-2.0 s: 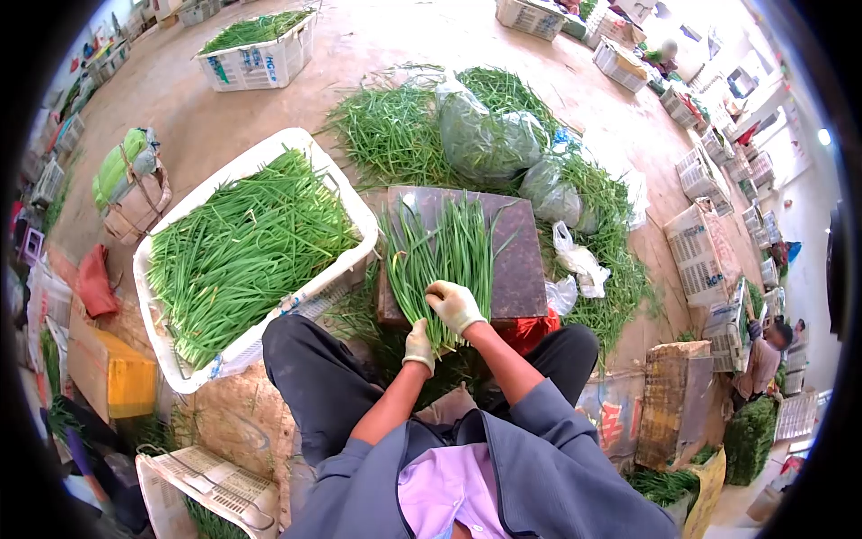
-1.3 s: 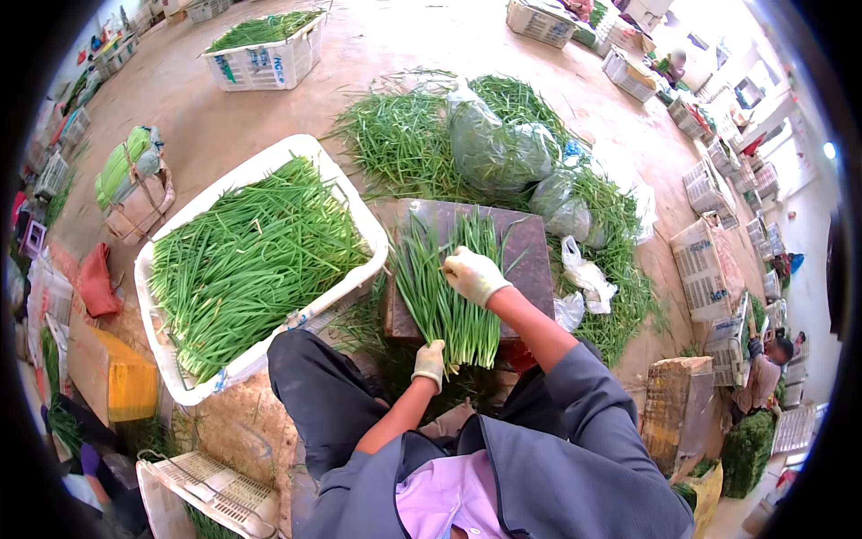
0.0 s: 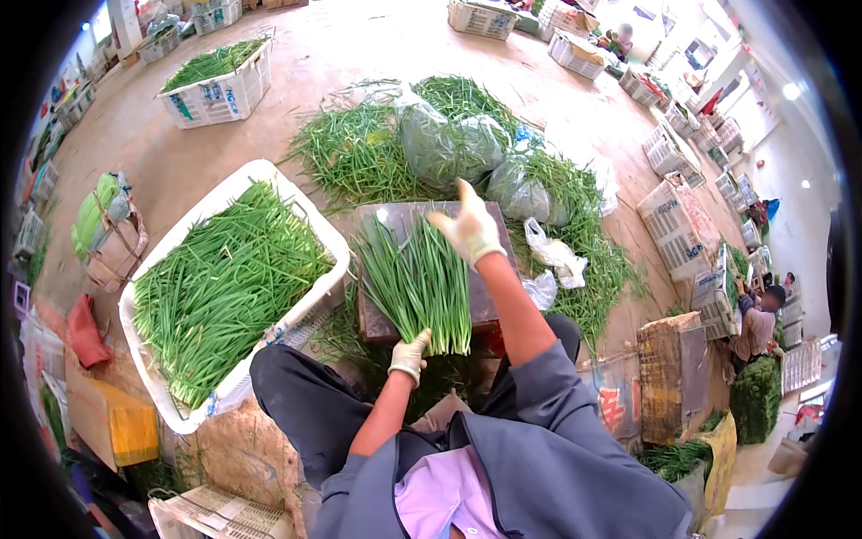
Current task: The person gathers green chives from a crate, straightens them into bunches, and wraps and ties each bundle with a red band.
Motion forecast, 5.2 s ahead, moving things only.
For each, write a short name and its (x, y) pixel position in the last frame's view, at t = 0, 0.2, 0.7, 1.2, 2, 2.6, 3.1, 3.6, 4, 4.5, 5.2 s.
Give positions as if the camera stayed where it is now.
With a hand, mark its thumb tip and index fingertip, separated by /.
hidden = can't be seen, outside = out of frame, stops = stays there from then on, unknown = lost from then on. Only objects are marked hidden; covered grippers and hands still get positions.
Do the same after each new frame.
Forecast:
bunch of green chives: (415, 283) (414, 281) (413, 282) (413, 280) (403, 282) (404, 284) (398, 277) (397, 288) (399, 286) stops
right hand: (432, 237)/(445, 210) (432, 304)/(439, 278) (438, 312)/(441, 304) (422, 328)/(423, 323) (452, 223)/(440, 228) (424, 305)/(424, 302) (409, 305)/(407, 300) (402, 276)/(410, 268) (417, 268)/(423, 267) (393, 376)/(389, 370) (465, 264)/(477, 246)

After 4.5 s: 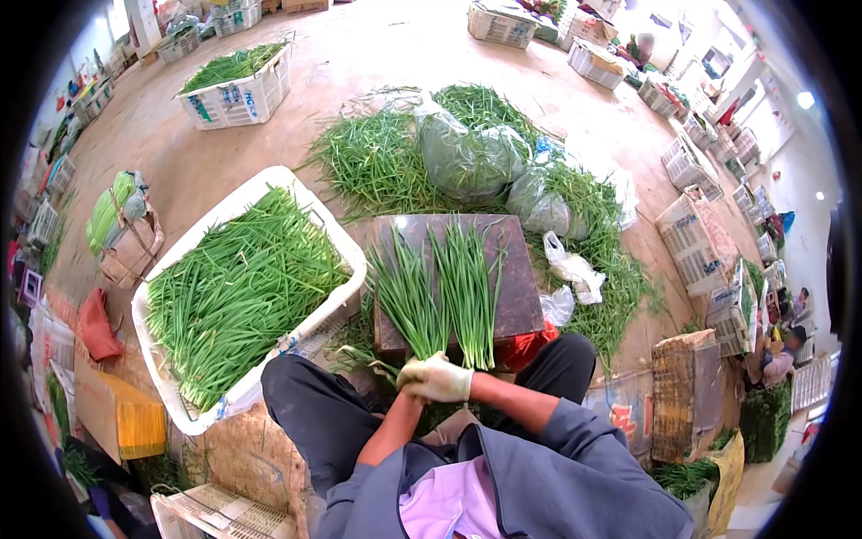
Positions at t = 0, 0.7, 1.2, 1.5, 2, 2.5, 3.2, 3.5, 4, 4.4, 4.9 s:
left hand: (442, 352)/(442, 354) (441, 351)/(442, 355) (436, 348)/(440, 346) (444, 354)/(447, 348) (446, 357)/(452, 353) (452, 368)/(453, 361) stops
right hand: (406, 390)/(402, 385) (483, 280)/(496, 262) (446, 357)/(452, 334) (451, 364)/(459, 336) (450, 355)/(451, 348) (462, 278)/(465, 276) (495, 250)/(494, 248) (430, 264)/(430, 260) (422, 254)/(423, 256) (422, 204)/(436, 196) (416, 226)/(417, 226)

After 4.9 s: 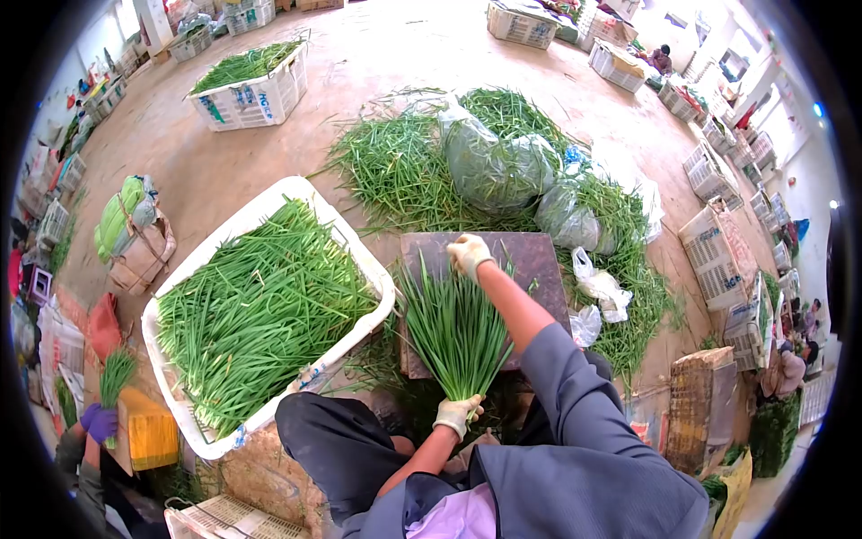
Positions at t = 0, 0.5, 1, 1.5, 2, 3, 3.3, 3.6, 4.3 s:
right hand: (447, 247)/(447, 247) (428, 261)/(436, 260) (463, 227)/(462, 224) (467, 242)/(474, 242) (465, 291)/(467, 290) (514, 228)/(517, 217) (479, 298)/(476, 295) (486, 300)/(488, 296) (480, 308)/(482, 290)

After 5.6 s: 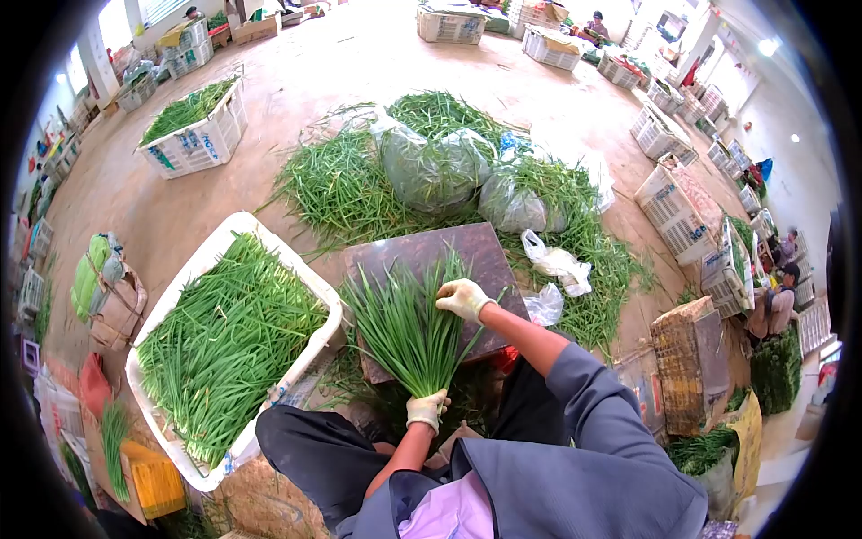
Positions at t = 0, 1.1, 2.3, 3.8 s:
bunch of green chives: (414, 334) (450, 328) (434, 336) (435, 352)
left hand: (444, 391)/(440, 389) (475, 383)/(468, 376) (443, 352)/(424, 357) (461, 399)/(458, 385)
right hand: (439, 304)/(438, 297) (451, 399)/(455, 371) (448, 396)/(445, 392) (515, 308)/(512, 310)

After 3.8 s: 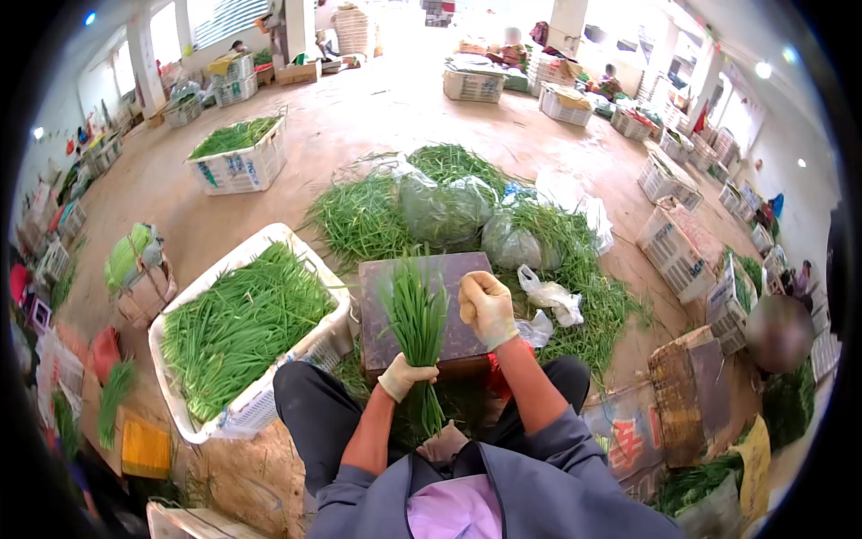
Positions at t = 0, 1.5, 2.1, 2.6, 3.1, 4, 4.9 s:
bunch of green chives: (418, 330) (431, 340) (440, 345) (444, 341) (413, 328) (348, 318) (295, 308)
left hand: (436, 374)/(435, 363) (444, 376)/(441, 370) (448, 378)/(445, 370) (447, 377)/(443, 362) (433, 359)/(432, 352) (360, 307)/(365, 308) (283, 293)/(285, 289)
right hand: (471, 279)/(468, 281) (558, 252)/(552, 246) (468, 286)/(474, 293) (429, 321)/(431, 315) (492, 327)/(488, 314) (423, 357)/(422, 349) (479, 314)/(482, 322)

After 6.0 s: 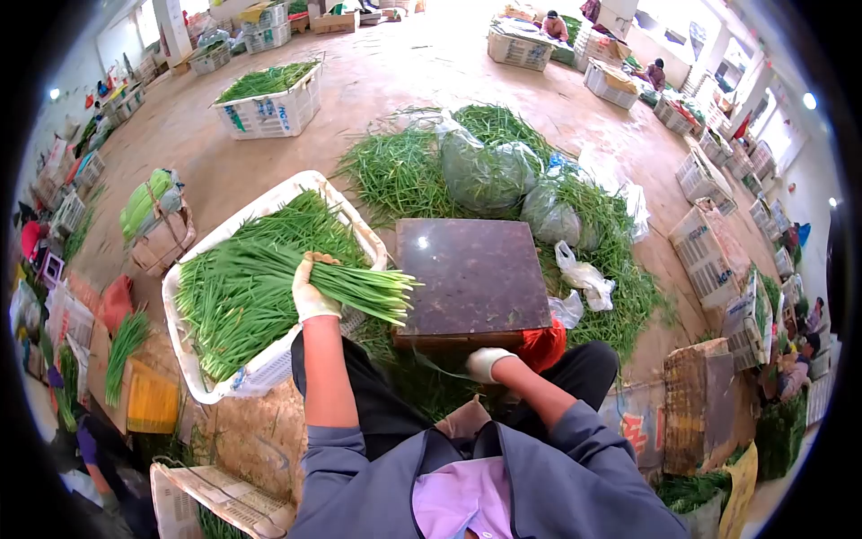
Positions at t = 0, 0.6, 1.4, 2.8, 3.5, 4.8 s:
bunch of green chives: (317, 279) (345, 279) (353, 273) (445, 222) (430, 288) (431, 292)
left hand: (301, 262)/(308, 260) (325, 255)/(336, 249) (326, 255)/(340, 250) (455, 252)/(443, 244) (444, 307)/(441, 303) (447, 306)/(444, 302)
right hand: (491, 378)/(485, 371) (459, 284)/(455, 282) (478, 277)/(475, 265) (467, 306)/(481, 283) (580, 337)/(573, 332) (637, 397)/(634, 398)

